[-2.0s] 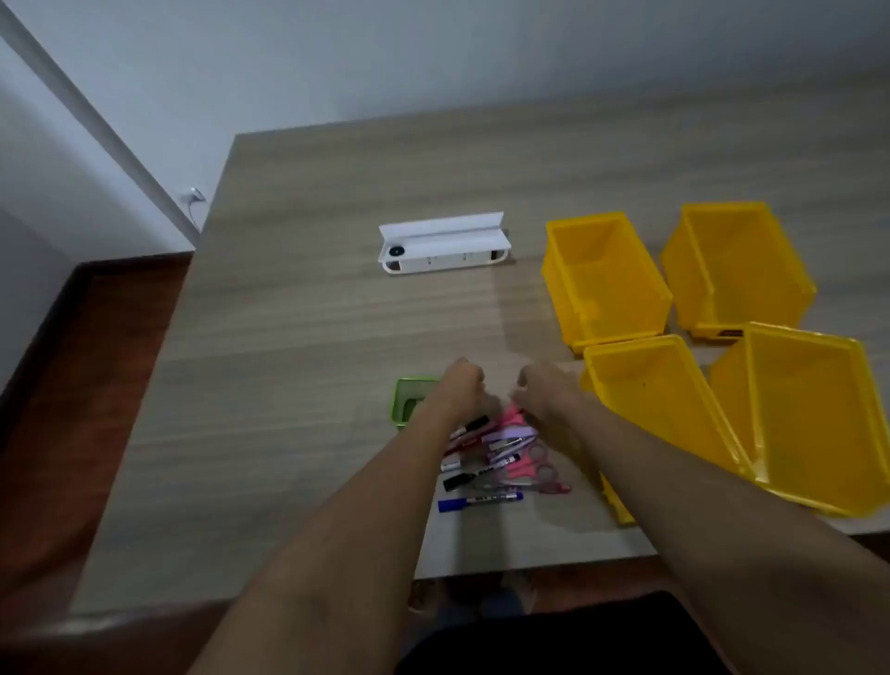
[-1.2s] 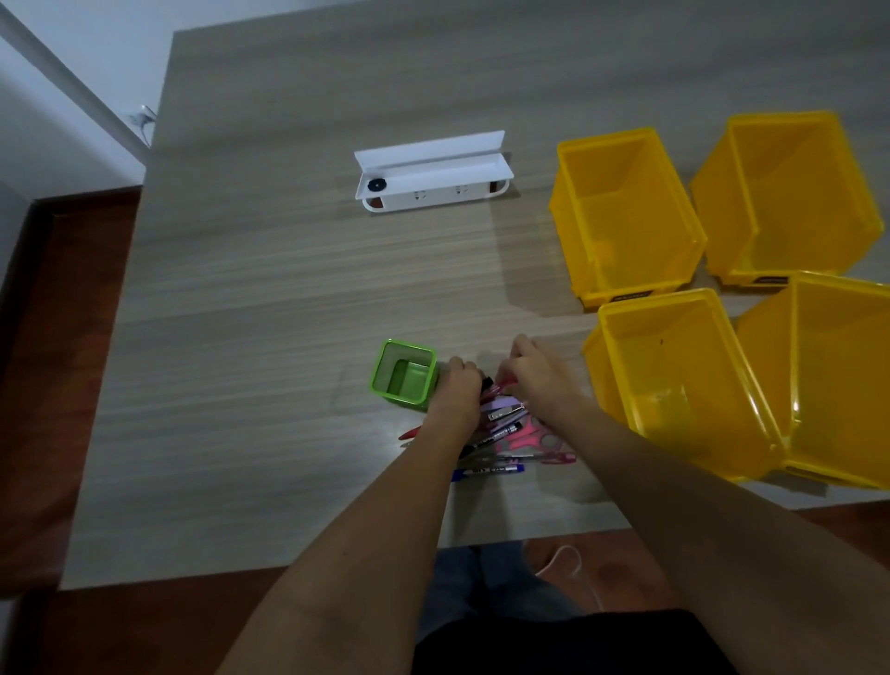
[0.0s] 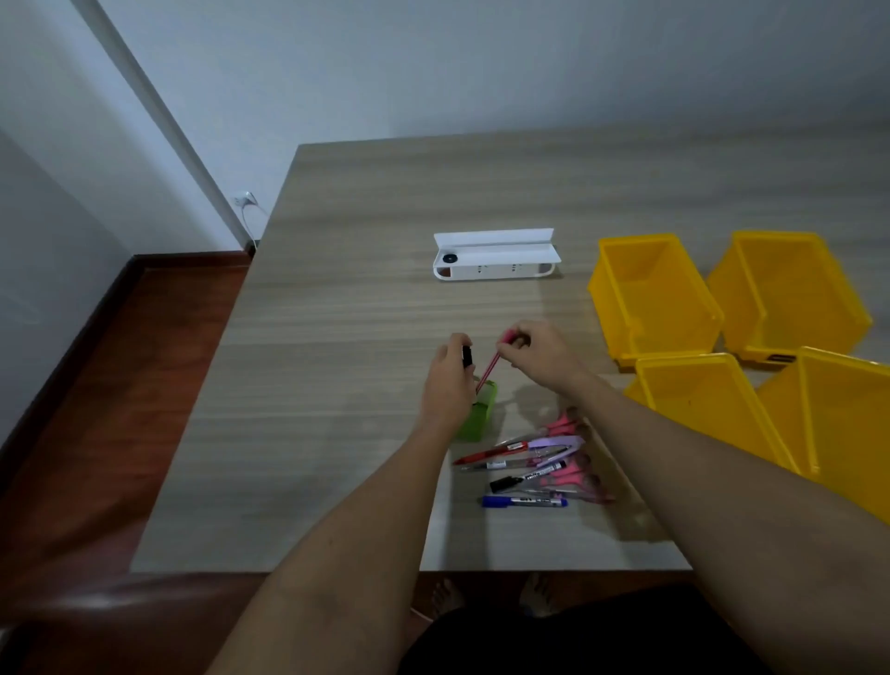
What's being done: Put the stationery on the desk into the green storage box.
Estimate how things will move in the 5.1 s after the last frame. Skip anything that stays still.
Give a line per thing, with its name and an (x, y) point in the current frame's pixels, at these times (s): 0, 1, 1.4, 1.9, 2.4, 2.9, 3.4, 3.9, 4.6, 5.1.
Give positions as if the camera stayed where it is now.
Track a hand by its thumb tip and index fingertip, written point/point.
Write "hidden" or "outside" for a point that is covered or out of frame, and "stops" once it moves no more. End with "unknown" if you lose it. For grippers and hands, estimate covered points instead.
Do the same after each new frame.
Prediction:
black-capped marker: (467, 362) (468, 409) stops
red pen: (489, 452) (489, 452) (489, 452) (513, 406) (533, 367) (471, 354) (476, 393) stops
clear pen with pink end: (501, 463) hidden hidden (535, 453) (552, 381) (489, 362) (481, 395) stops
left hand: (466, 367)/(470, 348) (532, 423)/(533, 422) (519, 451)/(510, 446) (505, 442)/(504, 433) (534, 348)/(527, 353) (473, 339)/(467, 336) (487, 349)/(473, 346) (538, 359)/(530, 359) (529, 484)/(528, 483) (514, 481)/(518, 476)
right hand: (502, 348)/(504, 351) (561, 442)/(557, 445) (538, 467)/(523, 456) (530, 468)/(528, 454) (551, 366)/(556, 367) (492, 347)/(496, 342) (502, 351)/(508, 345) (550, 373)/(555, 374) (575, 499)/(560, 494) (571, 498)/(571, 487)

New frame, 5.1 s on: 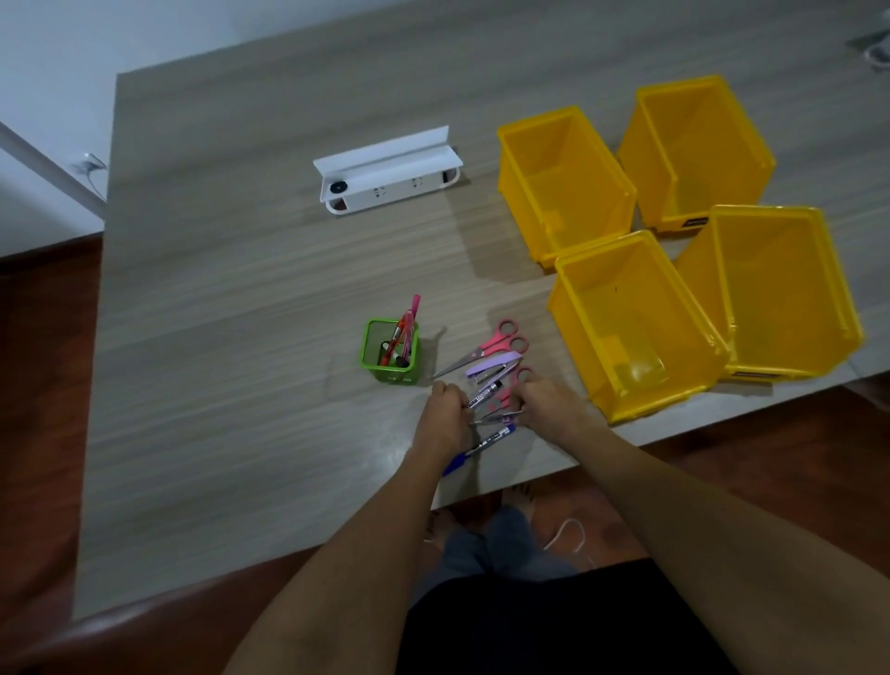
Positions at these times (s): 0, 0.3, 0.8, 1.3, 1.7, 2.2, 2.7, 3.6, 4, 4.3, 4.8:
black-capped marker: (480, 398) (462, 357) (377, 284) (381, 315) (386, 330) (386, 330) (386, 330) (386, 330) hidden hidden hidden
clear pen with pink cap: (501, 415) (494, 386) (430, 289) (386, 320) (398, 343) hidden hidden hidden hidden hidden hidden
blue-capped marker: (478, 448) (478, 448) (478, 448) (478, 448) (478, 448) (478, 448) (493, 449) (366, 297) (373, 310) (369, 317) hidden
pink scissors: (506, 395) (506, 395) (506, 395) (506, 395) (506, 395) (506, 395) (509, 395) (448, 290) (399, 291) (396, 302) (364, 324)
left hand: (459, 414)/(463, 408) (454, 377)/(452, 375) (380, 302)/(376, 301) (383, 335)/(372, 335) (375, 316)/(370, 318) (461, 376)/(456, 378) (497, 460)/(492, 443) (371, 299)/(367, 304) (374, 314)/(371, 315) (367, 320)/(365, 318) (341, 310)/(339, 304)
right hand: (517, 415)/(516, 404) (512, 398)/(513, 397) (433, 291)/(441, 287) (383, 333)/(395, 328) (418, 310)/(431, 308) (527, 367)/(522, 379) (539, 389)/(550, 385) (477, 253)/(479, 257) (417, 271)/(419, 269) (407, 277)/(410, 275) (421, 280)/(421, 290)

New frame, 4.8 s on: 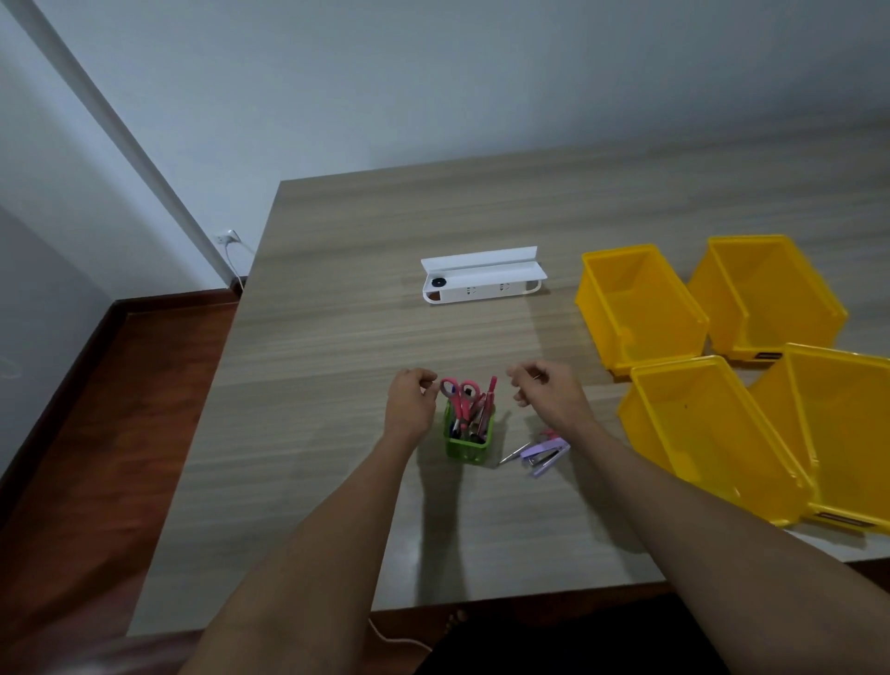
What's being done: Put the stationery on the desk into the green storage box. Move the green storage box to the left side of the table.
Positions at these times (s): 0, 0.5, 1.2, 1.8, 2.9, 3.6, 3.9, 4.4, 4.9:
green storage box: (470, 437) (470, 437) (470, 437) (470, 437) (470, 437) (470, 437) (467, 431) (457, 409) (360, 367)
pink scissors: (537, 440) (561, 425) (573, 425) (553, 406) (456, 377) (237, 298) stops
purple stapler: (545, 454) (545, 454) (551, 455) (577, 487) (476, 397) (240, 319) stops
left hand: (433, 382)/(431, 377) (511, 332)/(515, 328) (573, 403)/(575, 399) (549, 380)/(553, 384) (436, 366)/(437, 366) (412, 420)/(415, 410) (464, 457)/(460, 436) (450, 431)/(445, 411) (353, 385)/(351, 369)
right hand: (513, 367)/(510, 376) (578, 403)/(574, 415) (560, 430)/(570, 450) (557, 442)/(580, 456) (476, 391)/(490, 395) (514, 403)/(511, 408) (470, 457)/(472, 431) (458, 426)/(458, 403) (362, 384)/(359, 361)

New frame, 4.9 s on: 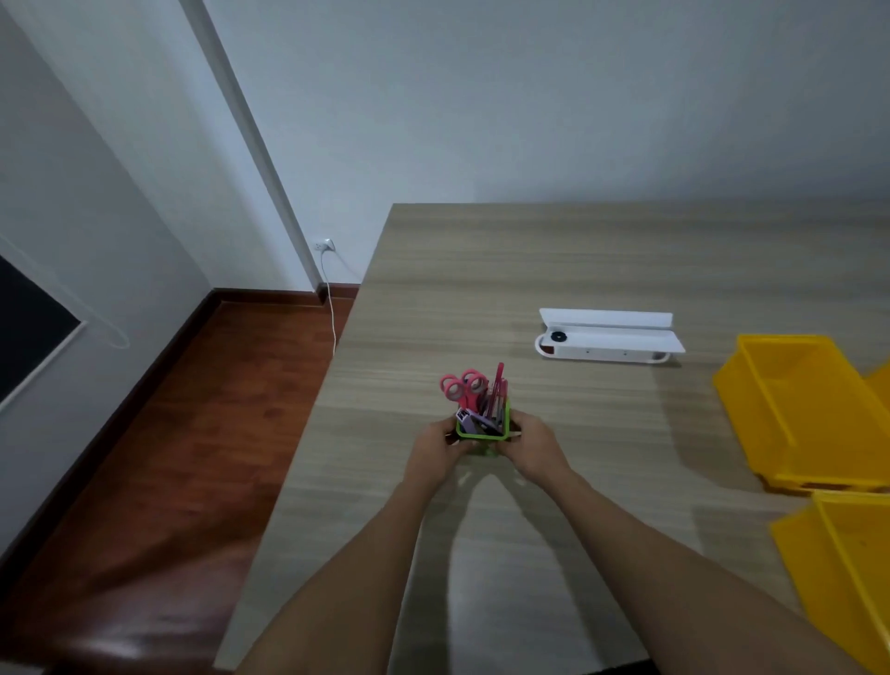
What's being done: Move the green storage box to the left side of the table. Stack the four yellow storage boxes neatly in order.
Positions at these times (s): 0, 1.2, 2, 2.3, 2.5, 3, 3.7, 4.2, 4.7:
green storage box: (483, 425) (372, 356) stops
yellow storage box: (841, 571) (841, 571) (841, 571) (841, 571) (841, 571) (841, 571) (768, 595) (661, 461) (630, 398)
left hand: (478, 446)/(475, 426) (363, 370)/(362, 357) (436, 415)/(414, 389) (523, 440)/(490, 408) (625, 471)/(579, 433) (851, 523)/(778, 481) (773, 549)/(770, 571) (634, 422)/(637, 416) (597, 374)/(614, 364)
right hand: (489, 448)/(485, 420) (362, 366)/(374, 348) (467, 424)/(489, 398) (562, 447)/(581, 414) (661, 471)/(675, 435) outside outside (750, 442)/(762, 456) (677, 379)/(666, 366)

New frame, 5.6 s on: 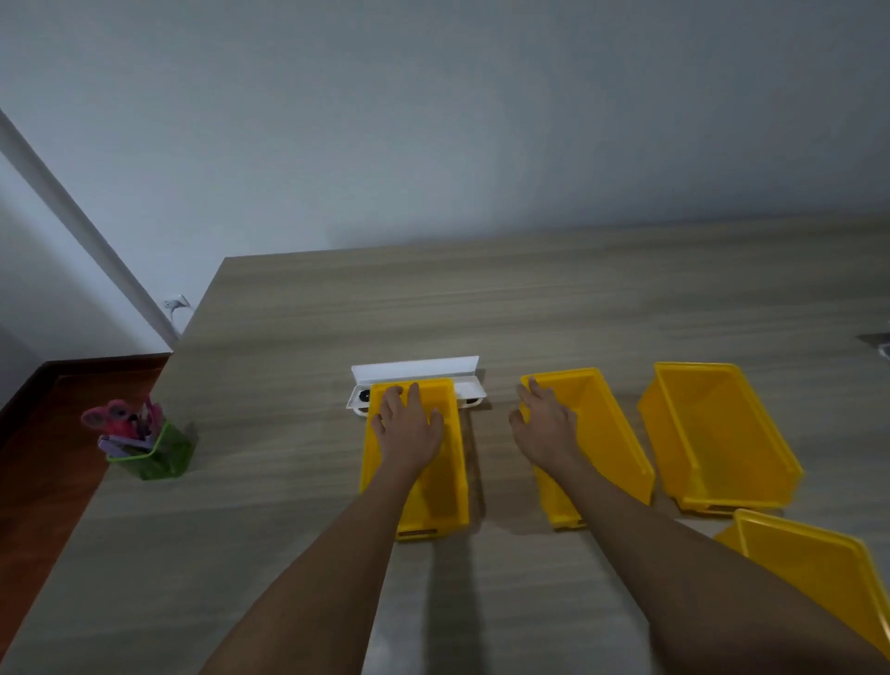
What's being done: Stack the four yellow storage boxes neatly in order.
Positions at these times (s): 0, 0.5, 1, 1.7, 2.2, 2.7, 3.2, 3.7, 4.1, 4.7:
yellow storage box: (590, 443) (580, 446) (557, 441) (420, 420) (415, 416) (410, 424) (414, 425) (418, 467) stops
yellow storage box: (814, 568) (814, 568) (814, 568) (814, 568) (814, 568) (814, 568) (814, 568) (814, 568) (814, 568) (751, 612)
left hand: (435, 408)/(413, 386) (554, 432)/(540, 412) (512, 399)/(515, 394) (363, 375)/(372, 374) (359, 377)/(370, 383) (358, 385)/(367, 399) (365, 387)/(356, 366) (504, 386)/(476, 350) (704, 482)/(664, 435) (757, 584)/(728, 552)
right hand: (515, 409)/(521, 383) (607, 427)/(624, 400) (598, 392)/(597, 403) (463, 368)/(466, 382) (456, 368)/(460, 380) (454, 375)/(453, 390) (452, 371)/(457, 382) (577, 385)/(584, 346) (797, 475)/(805, 431) (885, 614)/(878, 566)

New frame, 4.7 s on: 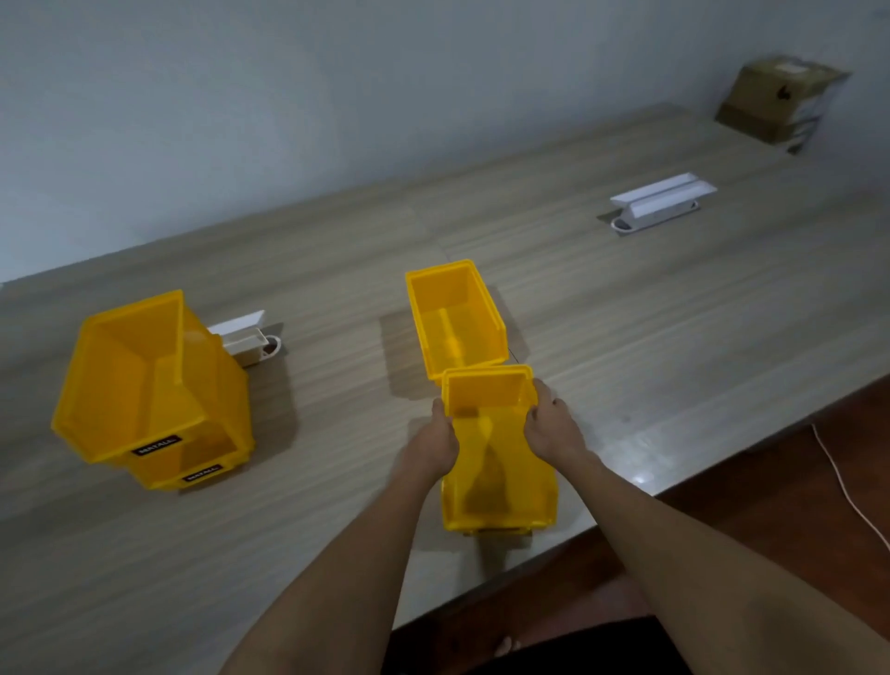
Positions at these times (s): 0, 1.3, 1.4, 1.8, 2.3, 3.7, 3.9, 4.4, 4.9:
yellow storage box: (495, 448) (102, 298) (89, 307) (77, 321) (73, 324) (54, 324) (59, 324) (68, 323) (68, 323)
left hand: (451, 418)/(444, 405) outside/(22, 242) outside/(7, 250) outside/(5, 272) outside/(11, 282) outside/(13, 279) outside/(16, 287) (35, 235)/(25, 236) (279, 221)/(263, 212)
right hand: (529, 408)/(533, 378) (142, 217)/(143, 245) (127, 230)/(127, 258) (116, 251)/(110, 275) (117, 254)/(111, 273) (116, 254)/(114, 280) (118, 253)/(121, 280) (152, 219)/(179, 233) (358, 224)/(370, 210)

